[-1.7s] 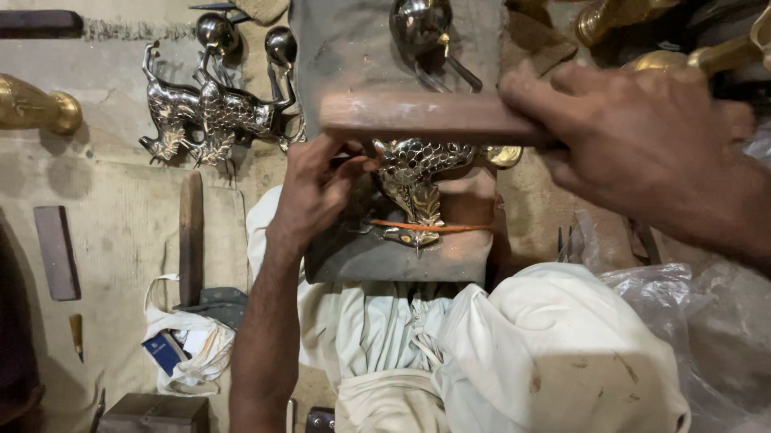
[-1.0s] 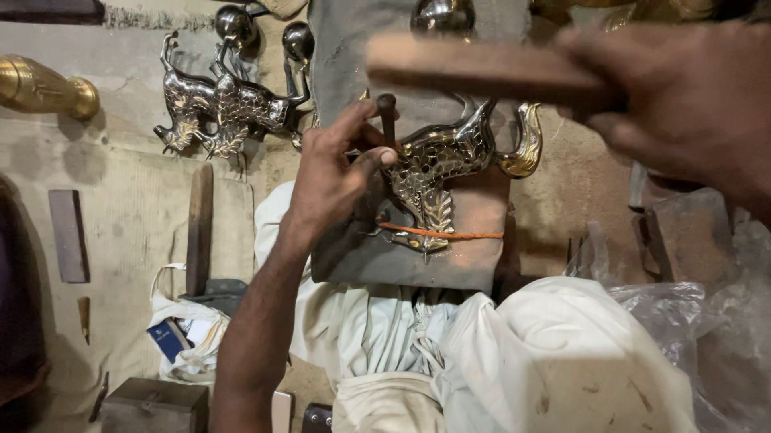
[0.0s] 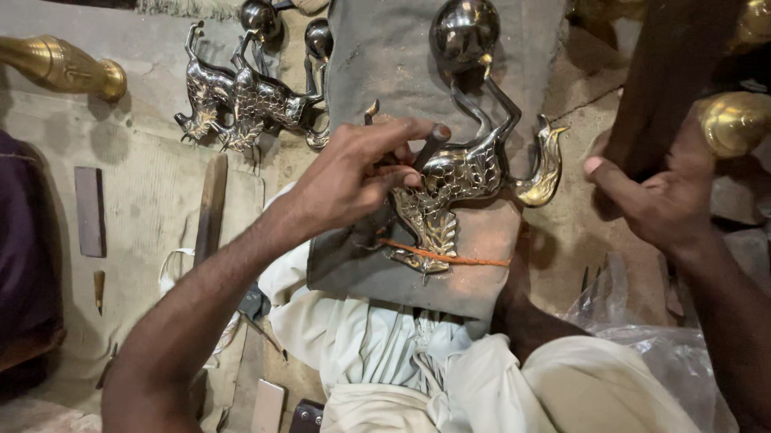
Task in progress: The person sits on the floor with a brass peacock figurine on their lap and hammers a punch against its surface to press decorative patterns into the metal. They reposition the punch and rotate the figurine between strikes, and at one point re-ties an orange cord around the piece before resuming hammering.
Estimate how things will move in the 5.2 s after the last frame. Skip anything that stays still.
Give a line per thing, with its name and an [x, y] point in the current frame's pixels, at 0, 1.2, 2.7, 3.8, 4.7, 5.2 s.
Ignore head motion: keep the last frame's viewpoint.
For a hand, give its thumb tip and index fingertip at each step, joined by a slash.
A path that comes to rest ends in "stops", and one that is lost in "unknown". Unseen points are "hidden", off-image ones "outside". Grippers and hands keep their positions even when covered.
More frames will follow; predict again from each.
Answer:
wooden mallet stick: [663, 78] [534, 160] [541, 183] [548, 195] [567, 205] [603, 223]
metal punch: [428, 149] [425, 158] [439, 158] [453, 164] [461, 173] [465, 178]
left hand: [415, 175]/[444, 132] [414, 181]/[442, 133] [415, 172]/[461, 143] [418, 173]/[456, 153] [420, 180]/[468, 156] [428, 186]/[473, 160]
right hand: [590, 168]/[614, 125] [574, 208]/[590, 150] [558, 232]/[587, 174] [559, 247]/[590, 196] [577, 247]/[616, 218] [563, 251]/[609, 211]

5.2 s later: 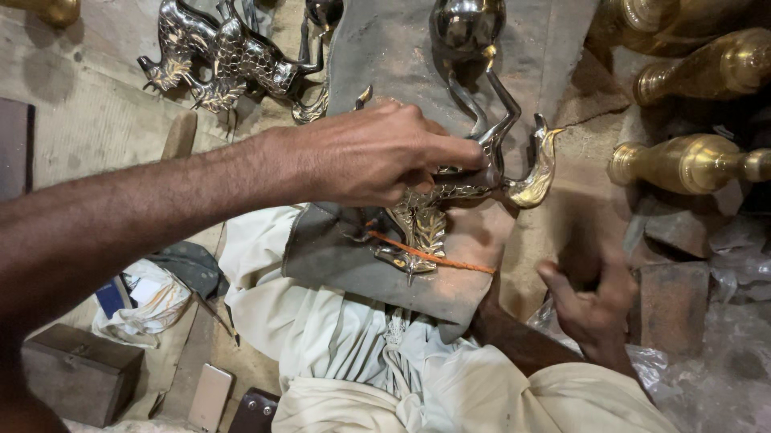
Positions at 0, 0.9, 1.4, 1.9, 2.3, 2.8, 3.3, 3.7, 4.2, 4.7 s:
wooden mallet stick: [578, 241] [627, 245] [600, 255] [523, 214] [554, 243] [538, 220] [592, 267] [579, 263] [612, 251] [587, 248]
metal punch: [464, 179] [467, 189] [467, 189] [466, 193] [465, 196] [466, 189] [468, 212] [466, 212] [465, 194] [470, 196]
left hand: [424, 182]/[476, 162] [437, 191]/[464, 178] [431, 191]/[455, 177] [431, 192]/[458, 182] [421, 188]/[455, 178] [426, 187]/[460, 184] [434, 203]/[458, 199] [429, 199]/[471, 204] [422, 198]/[474, 178] [427, 196]/[489, 183]
right hand: [537, 263]/[586, 230] [534, 266]/[570, 243] [523, 262]/[556, 245] [513, 254]/[549, 228] [522, 247]/[555, 235] [504, 248]/[543, 225] [512, 237]/[534, 233] [509, 239]/[520, 242] [519, 233]/[530, 242] [515, 237]/[541, 229]

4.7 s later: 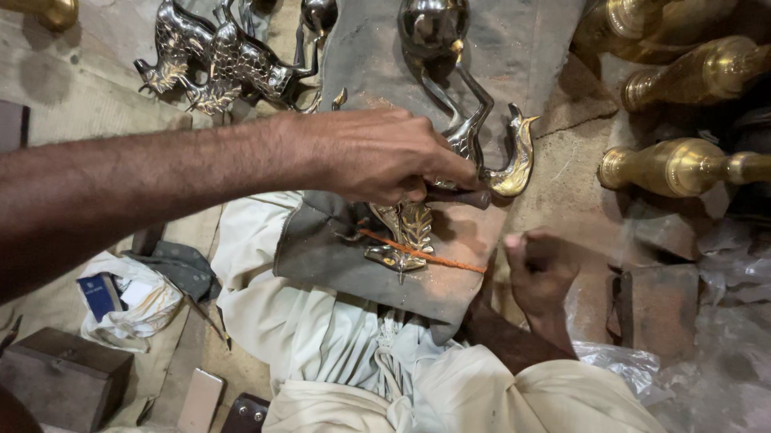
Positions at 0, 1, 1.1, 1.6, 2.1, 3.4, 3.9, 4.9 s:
wooden mallet stick: [578, 250] [584, 252] [562, 258] [529, 237] [560, 266] [607, 269] [532, 243] [611, 279]
metal punch: [460, 196] [461, 200] [462, 200] [461, 202] [461, 203] [463, 208] stops
left hand: [418, 196]/[479, 184] [418, 196]/[468, 189] [417, 194]/[466, 189] [420, 187]/[457, 190] [423, 189]/[450, 188] [426, 204]/[475, 196] [423, 194]/[474, 197] [425, 200]/[467, 200]
right hand: [508, 240]/[533, 232] [511, 243]/[534, 240] [505, 246]/[535, 238] [510, 249]/[533, 245] [506, 254]/[528, 248] [508, 238]/[529, 236] [509, 243]/[519, 257] [508, 246]/[523, 245]

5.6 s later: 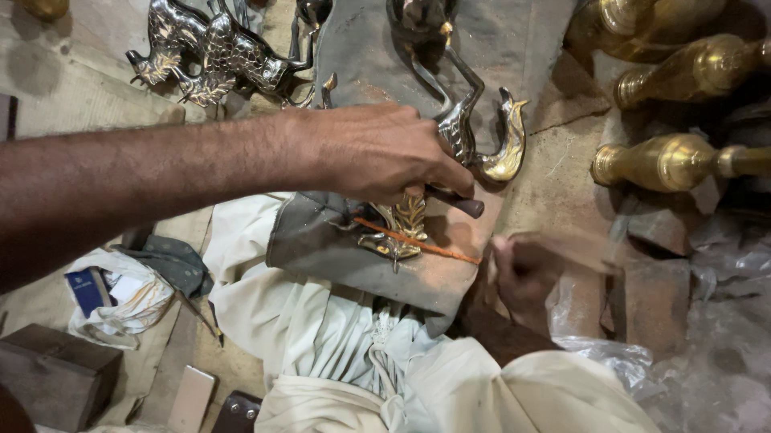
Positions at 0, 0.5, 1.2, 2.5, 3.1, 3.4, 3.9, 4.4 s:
wooden mallet stick: [564, 253] [490, 200] [505, 197] [557, 215] [570, 212] [524, 217] [501, 207] [499, 192]
metal punch: [458, 201] [441, 174] [434, 171] [448, 173] [439, 177] [440, 175] [440, 175] [410, 145]
left hand: [420, 192]/[465, 190] [408, 182]/[467, 161] [397, 170]/[458, 158] [413, 177]/[471, 156] [401, 182]/[458, 163] [398, 177]/[456, 161] [401, 176]/[459, 159] [405, 158]/[450, 137]
right hand: [497, 236]/[522, 233] [486, 234]/[505, 222] [496, 227]/[515, 218] [498, 218]/[515, 216] [496, 228]/[511, 228] [492, 230]/[510, 228] [496, 233]/[512, 236] [491, 244]/[523, 222]

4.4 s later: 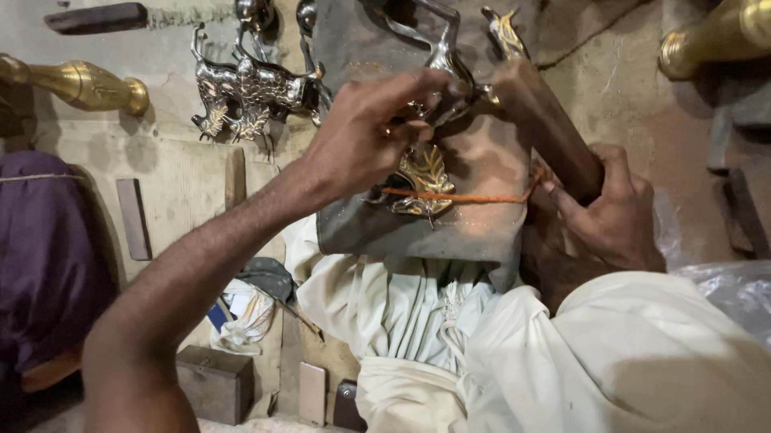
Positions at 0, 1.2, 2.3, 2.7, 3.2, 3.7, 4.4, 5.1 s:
wooden mallet stick: [548, 130] [565, 109] [481, 96] [507, 100] [502, 106] [528, 102] [534, 116] [535, 127]
metal punch: [424, 108] [438, 109] [418, 117] [432, 117] [433, 123] [434, 136] stops
left hand: [425, 123]/[460, 85] [407, 135]/[437, 85] [387, 140]/[436, 92] [390, 141]/[437, 90] [391, 139]/[435, 101] [390, 162]/[437, 108] stops
right hand: [554, 188]/[585, 154] [577, 174]/[605, 117] [534, 164]/[559, 103] [530, 163]/[559, 98] [540, 179]/[566, 113] [567, 161]/[591, 104] [578, 151]/[601, 116] [570, 169]/[587, 161]

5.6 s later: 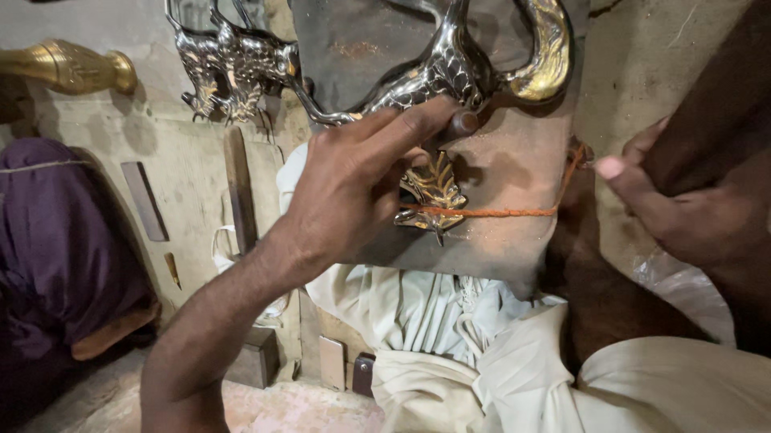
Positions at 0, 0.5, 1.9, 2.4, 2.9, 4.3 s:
wooden mallet stick: [717, 108] [554, 145] [574, 154] [592, 165] [691, 175] [606, 160]
metal punch: [453, 130] hidden [494, 159] [499, 155] [506, 155] [497, 157]
left hand: [405, 165]/[444, 105] [395, 167]/[446, 110] [426, 161]/[504, 140] [445, 170]/[513, 131] [451, 163]/[516, 131] [432, 156]/[495, 131]
right hand: [611, 171]/[642, 145] [597, 186]/[632, 151] [595, 199]/[626, 155] [604, 199]/[617, 200] [597, 195]/[624, 187] [598, 202]/[645, 161]

